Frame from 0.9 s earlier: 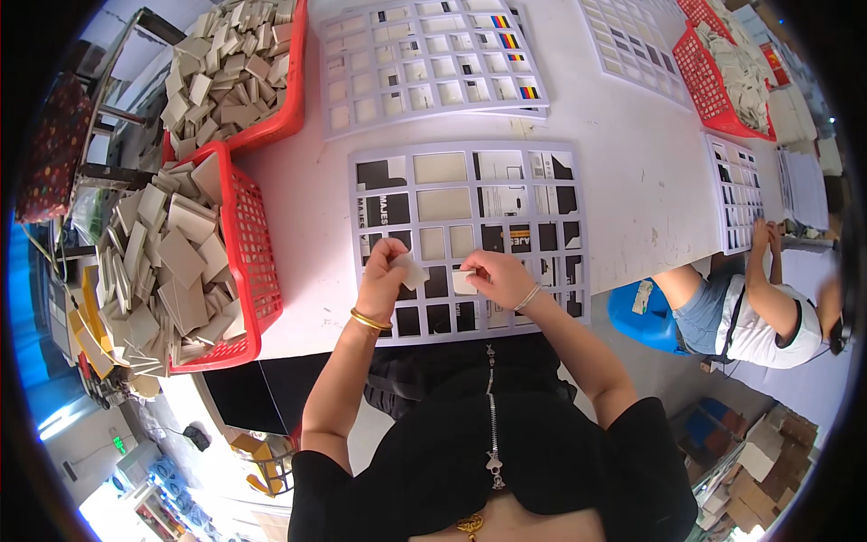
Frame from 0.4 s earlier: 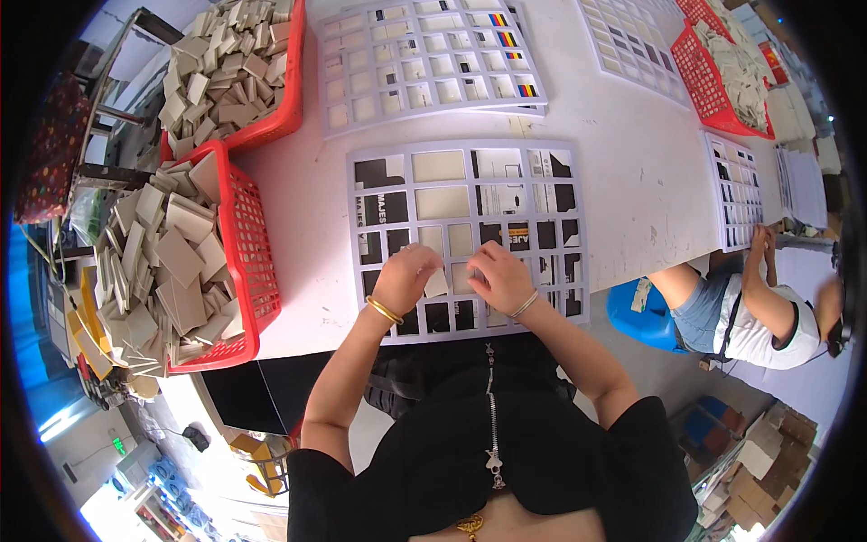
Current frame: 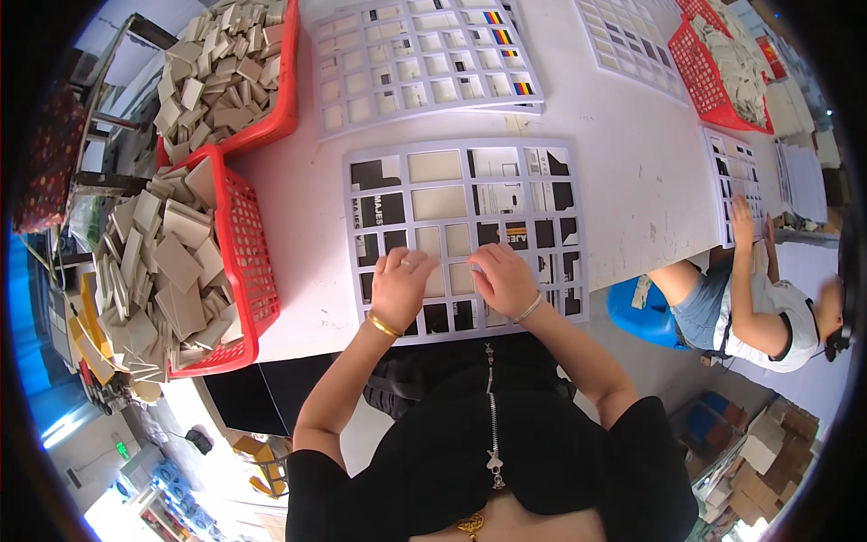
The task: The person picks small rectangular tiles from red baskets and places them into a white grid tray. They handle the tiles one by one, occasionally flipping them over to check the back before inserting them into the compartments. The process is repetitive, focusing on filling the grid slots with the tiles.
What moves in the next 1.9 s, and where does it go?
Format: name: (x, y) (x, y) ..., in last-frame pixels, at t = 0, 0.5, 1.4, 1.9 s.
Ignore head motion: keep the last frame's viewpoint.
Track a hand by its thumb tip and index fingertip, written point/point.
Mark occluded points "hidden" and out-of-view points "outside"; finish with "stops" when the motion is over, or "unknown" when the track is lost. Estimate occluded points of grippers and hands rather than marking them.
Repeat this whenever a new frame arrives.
white grid tray with black printed backing: (465, 237) (465, 237) (671, 244) (676, 230)
left hand: (421, 274)/(433, 264) (363, 279)/(344, 253) (380, 158)/(341, 150) (338, 128)/(317, 124)
right hand: (477, 273)/(475, 262) (553, 251)/(566, 224) (662, 175)/(686, 164) (535, 107)/(559, 100)

